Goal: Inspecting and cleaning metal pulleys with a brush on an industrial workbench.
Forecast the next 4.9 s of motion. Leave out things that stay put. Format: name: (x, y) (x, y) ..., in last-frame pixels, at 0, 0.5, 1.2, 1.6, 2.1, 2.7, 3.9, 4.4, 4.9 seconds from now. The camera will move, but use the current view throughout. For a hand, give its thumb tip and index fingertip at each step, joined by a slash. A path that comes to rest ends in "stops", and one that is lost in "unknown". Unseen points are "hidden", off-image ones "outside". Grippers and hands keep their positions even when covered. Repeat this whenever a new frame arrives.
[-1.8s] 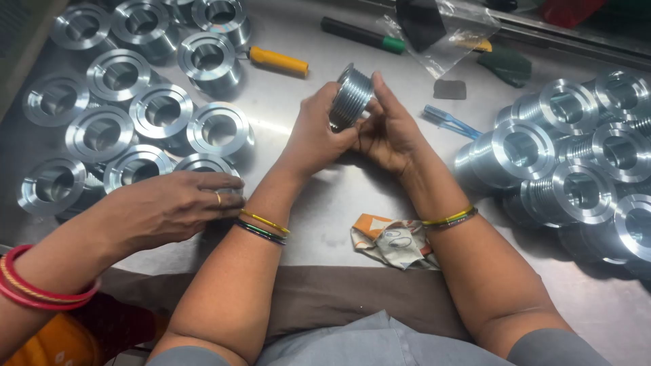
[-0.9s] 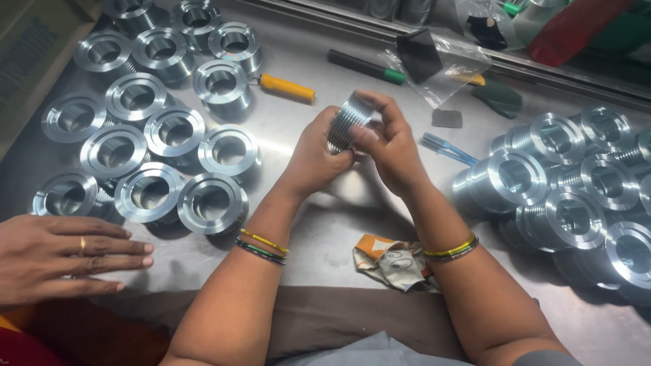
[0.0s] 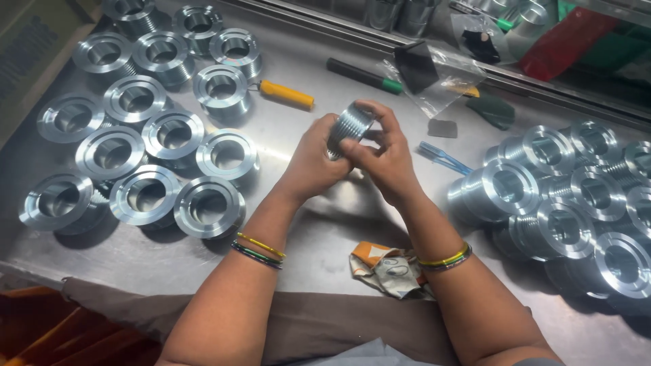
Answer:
grooved steel pulley: (350, 129) (343, 129) (325, 163) (472, 246) (525, 267) stops
grooved steel pulley: (236, 53) (236, 53) (236, 53) (236, 53) (236, 53) (236, 53) (236, 53) (278, 76) (371, 127)
grooved steel pulley: (222, 93) (222, 93) (222, 93) (222, 93) (222, 93) (222, 93) (222, 93) (235, 98) (276, 113)
yellow-handled tool: (286, 95) (286, 95) (286, 95) (286, 95) (286, 95) (335, 30) (362, 29) stops
left hand: (352, 153)/(348, 128) (301, 101)/(334, 111) (323, 106)/(363, 131) (356, 106)/(363, 117) (323, 103)/(328, 106) (305, 102)/(308, 103) (305, 96)/(304, 93) (324, 103)/(321, 98) (369, 126)/(339, 99)
right hand: (352, 138)/(361, 102) (378, 125)/(360, 135) (338, 192)/(333, 162) (456, 242)/(461, 218) (381, 164)/(383, 149) (345, 47)/(348, 34) (271, 67)/(257, 52) (272, 124)/(256, 96) (379, 122)/(373, 117)

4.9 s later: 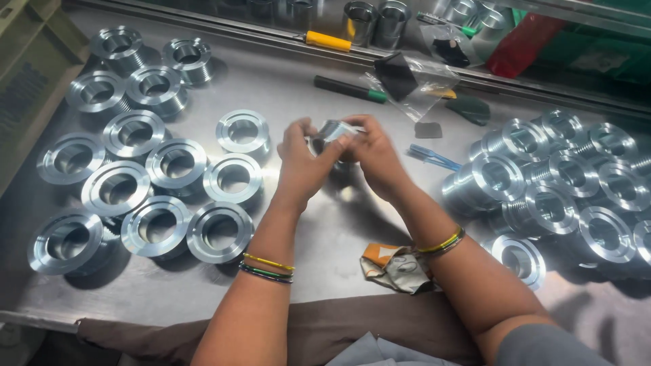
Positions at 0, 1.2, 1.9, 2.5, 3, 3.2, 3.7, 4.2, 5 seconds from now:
grooved steel pulley: (336, 140) (287, 134) (345, 143) (339, 148) (344, 152) (348, 145) (340, 144) (332, 139) (343, 136)
white and orange patterned cloth: (397, 267) (397, 267) (397, 267) (397, 267) (397, 267) (397, 267) (397, 267) (390, 151) (334, 108)
left hand: (335, 139)/(302, 117) (312, 148)/(303, 132) (341, 176)/(341, 150) (343, 175)/(341, 148) (353, 181)/(353, 157) (347, 169)/(350, 148) (327, 141)/(345, 138) (341, 160)/(332, 141) (351, 163)/(348, 138)
right hand: (343, 134)/(337, 130) (328, 74)/(326, 59) (350, 147)/(340, 132) (363, 130)/(327, 150) (363, 128)/(330, 161) (372, 128)/(334, 168) (370, 127)/(341, 159) (391, 171)/(393, 156) (353, 101)/(334, 111)

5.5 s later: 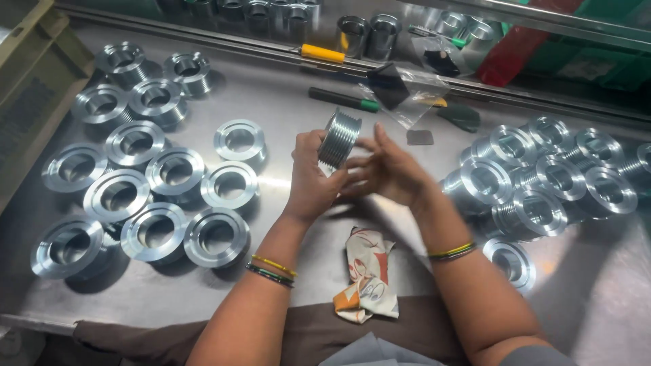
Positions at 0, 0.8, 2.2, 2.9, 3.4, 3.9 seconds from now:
grooved steel pulley: (339, 139) (341, 161) (316, 153) (320, 166) (305, 163) (312, 165)
left hand: (342, 166)/(332, 137) (344, 188)/(335, 147) (277, 141)/(303, 146) (293, 147)/(305, 146) (261, 147)/(311, 141) (268, 140)/(316, 148)
right hand: (381, 124)/(339, 143) (355, 162)/(349, 136) (345, 160)/(331, 156) (334, 188)/(340, 134) (332, 183)/(323, 157) (319, 204)/(314, 170)

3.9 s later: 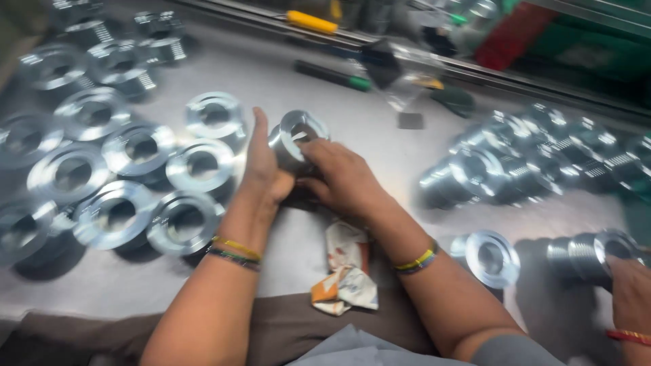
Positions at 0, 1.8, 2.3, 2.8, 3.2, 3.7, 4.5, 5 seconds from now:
grooved steel pulley: (299, 141) (436, 124) stops
grooved steel pulley: (216, 119) (270, 127) (274, 128) (272, 130) (272, 131) (270, 118) (339, 127) (340, 130)
left hand: (252, 111)/(304, 123) (302, 144)/(281, 141) (305, 146)/(283, 142) (304, 149)/(282, 143) (301, 145)/(279, 142) (287, 136)/(280, 133) (325, 131)/(348, 132) (303, 119)/(346, 129)

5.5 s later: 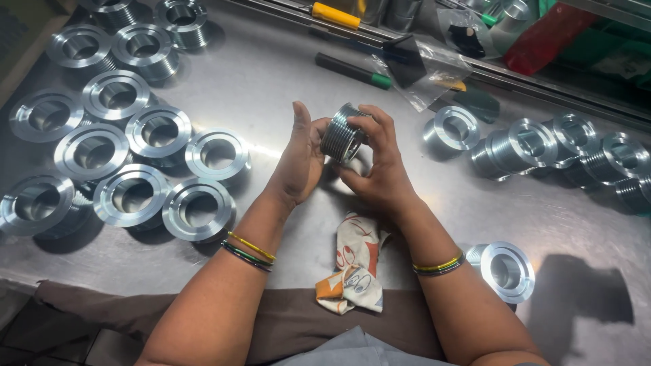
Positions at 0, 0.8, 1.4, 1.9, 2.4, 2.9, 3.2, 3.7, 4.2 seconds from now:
grooved steel pulley: (344, 133) (334, 139) (327, 139) (310, 146) (421, 173) (504, 203) (534, 216) stops
grooved steel pulley: (218, 157) (218, 157) (218, 157) (218, 157) (228, 151) (265, 116) (278, 108) (334, 117) (331, 124)
left hand: (299, 109)/(352, 130) (275, 102)/(335, 124) (268, 99)/(323, 122) (255, 105)/(325, 106) (337, 130)/(299, 114) (300, 121)/(272, 94) (301, 119)/(291, 114) (332, 144)/(328, 117) (337, 148)/(336, 122)
right hand: (335, 161)/(361, 111) (368, 126)/(349, 129) (328, 162)/(347, 105) (322, 169)/(315, 132) (401, 198)/(415, 184) (500, 197)/(516, 205) (435, 129)/(440, 125) (362, 102)/(315, 130) (356, 102)/(330, 113)

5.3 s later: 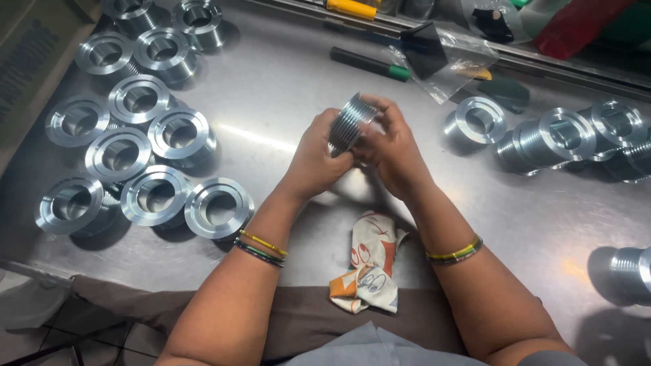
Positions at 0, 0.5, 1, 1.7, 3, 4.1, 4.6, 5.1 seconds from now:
grooved steel pulley: (352, 124) (344, 121) (339, 148) (607, 236) (566, 229) (566, 229) hidden hidden
grooved steel pulley: (181, 136) (181, 136) (181, 136) (202, 138) (337, 131) (325, 116) (321, 105) (307, 103)
left hand: (353, 151)/(351, 122) (323, 115)/(336, 111) (292, 95)/(326, 133) (283, 127)/(217, 103) (350, 158)/(348, 129) (354, 136)/(330, 105) (345, 131)/(324, 109) (338, 115)/(319, 109)
right hand: (367, 123)/(358, 106) (381, 114)/(356, 121) (368, 136)/(351, 134) (490, 192)/(508, 178) (355, 133)/(348, 108) (380, 71)/(382, 63) (389, 32)/(389, 18) (387, 27)/(383, 19)

